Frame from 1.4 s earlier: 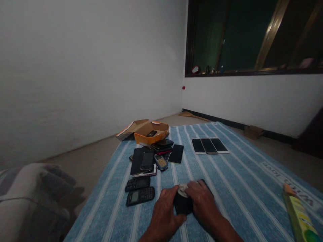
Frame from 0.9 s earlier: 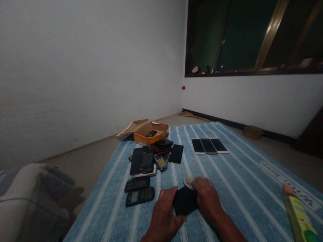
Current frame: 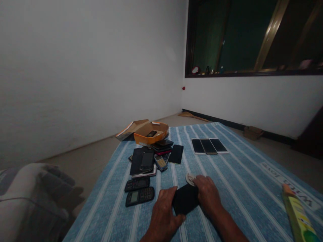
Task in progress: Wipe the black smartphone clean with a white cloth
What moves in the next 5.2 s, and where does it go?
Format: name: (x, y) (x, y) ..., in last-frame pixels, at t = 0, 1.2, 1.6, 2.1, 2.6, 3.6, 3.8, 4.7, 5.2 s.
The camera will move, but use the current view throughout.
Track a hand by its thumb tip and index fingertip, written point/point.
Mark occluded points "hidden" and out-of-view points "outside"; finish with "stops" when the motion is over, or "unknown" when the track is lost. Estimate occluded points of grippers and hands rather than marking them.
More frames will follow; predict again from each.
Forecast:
small white cloth: (191, 179) (184, 182) (182, 184) (184, 184) (179, 187) (201, 175) (200, 174) (204, 176) (208, 182)
left hand: (177, 215)/(179, 189) (176, 216)/(182, 192) (176, 215)/(183, 191) (176, 216)/(184, 191) (175, 217)/(183, 191) (175, 217)/(182, 191) (175, 217)/(182, 192) (179, 214)/(180, 196) (178, 214)/(180, 195)
right hand: (202, 189)/(190, 181) (193, 185)/(186, 187) (190, 183)/(184, 187) (192, 182)/(187, 186) (185, 185)/(181, 192) (205, 176)/(201, 179) (206, 176)/(199, 175) (205, 179)/(198, 176) (209, 185)/(202, 186)

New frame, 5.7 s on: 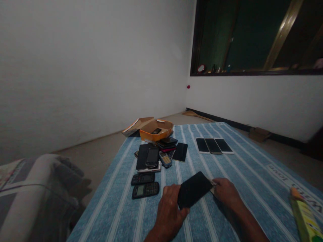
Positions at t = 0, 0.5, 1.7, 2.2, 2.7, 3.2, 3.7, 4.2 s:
small white cloth: (213, 185) (209, 177) (192, 190) (183, 193) (182, 202) (185, 211) (185, 194) (185, 197)
left hand: (181, 209)/(184, 192) (181, 209)/(183, 193) (185, 205)/(184, 191) (183, 200)/(184, 191) (179, 200)/(182, 189) (181, 201)/(182, 191) (187, 206)/(184, 193) (186, 206)/(184, 194)
right hand: (215, 187)/(208, 188) (219, 185)/(211, 176) (197, 203)/(191, 201) (191, 208)/(182, 200) (188, 214)/(179, 213) (189, 221)/(182, 227) (192, 202)/(187, 201) (193, 205)/(186, 204)

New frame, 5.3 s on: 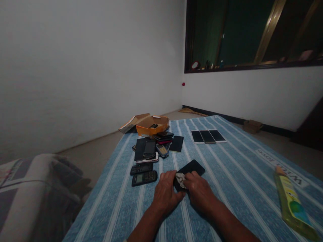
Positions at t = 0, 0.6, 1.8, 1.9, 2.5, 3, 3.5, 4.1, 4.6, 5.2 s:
small white cloth: (181, 179) (175, 181) (176, 174) (176, 175) (175, 175) (174, 177) (174, 175) (174, 177) (184, 168) (184, 166)
left hand: (179, 191)/(178, 174) (176, 189)/(176, 169) (177, 192)/(175, 168) (178, 191)/(177, 169) (178, 190)/(175, 168) (177, 190)/(173, 167) (178, 189)/(172, 165) (178, 189)/(173, 166) stops
right hand: (189, 187)/(183, 189) (176, 187)/(174, 188) (181, 178)/(175, 178) (180, 178)/(174, 178) (179, 178)/(174, 178) (179, 177)/(174, 177) (177, 177)/(173, 176) (179, 179)/(175, 181) (188, 169)/(184, 172) (191, 167)/(185, 170)

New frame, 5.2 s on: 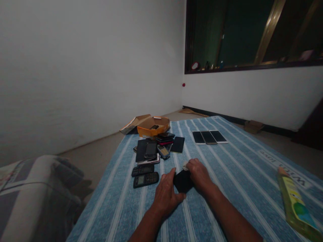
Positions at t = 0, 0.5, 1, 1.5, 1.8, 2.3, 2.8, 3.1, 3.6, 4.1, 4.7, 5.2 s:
small white cloth: (186, 167) (195, 163) (198, 167) (187, 178) (179, 185) (190, 175) (191, 174) (183, 183) (181, 185) (186, 180) (186, 180) (178, 188)
right hand: (192, 168)/(187, 171) (203, 166)/(196, 166) (203, 171)/(198, 172) (193, 184)/(187, 187) (184, 193)/(180, 195) (196, 181)/(190, 183) (198, 180)/(191, 181) (189, 189)/(183, 190) (188, 190)/(182, 193) (193, 186)/(186, 188) (194, 186)/(187, 188) (184, 193)/(178, 197)

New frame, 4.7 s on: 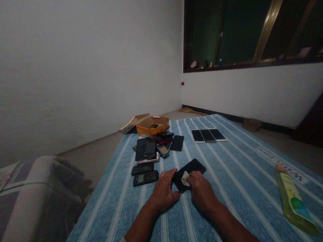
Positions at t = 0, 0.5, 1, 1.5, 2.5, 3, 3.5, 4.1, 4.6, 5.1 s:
small white cloth: (185, 178) (178, 186) (175, 186) (174, 184) (174, 184) (172, 184) (172, 183) (170, 180) (170, 177) (171, 174)
right hand: (193, 183)/(186, 186) (183, 191)/(178, 194) (182, 192)/(175, 194) (178, 188)/(173, 191) (178, 187)/(175, 190) (173, 184)/(169, 180) (173, 182)/(168, 178) (172, 179)/(167, 174) (173, 177)/(167, 174) (175, 174)/(170, 173)

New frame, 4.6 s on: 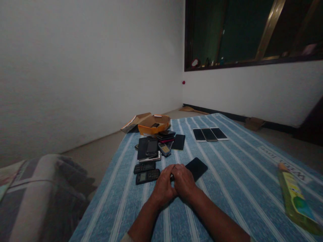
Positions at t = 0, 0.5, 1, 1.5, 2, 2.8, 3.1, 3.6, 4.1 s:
small white cloth: (172, 175) (173, 173) (174, 173) (174, 176) (174, 176) (184, 165) (177, 172) (189, 162) (187, 166)
left hand: (177, 186)/(176, 165) (177, 187)/(175, 164) (179, 190)/(176, 164) (180, 189)/(177, 164) (180, 189)/(179, 166) (182, 192)/(178, 166) (183, 191)/(180, 167) (182, 195)/(180, 169) (183, 198)/(180, 172)
right hand: (175, 175)/(169, 172) (177, 173)/(172, 171) (178, 173)/(173, 173) (178, 176)/(171, 173) (177, 176)/(169, 174) (191, 166)/(184, 166) (182, 172)/(176, 173) (196, 164)/(188, 165) (194, 168)/(186, 170)

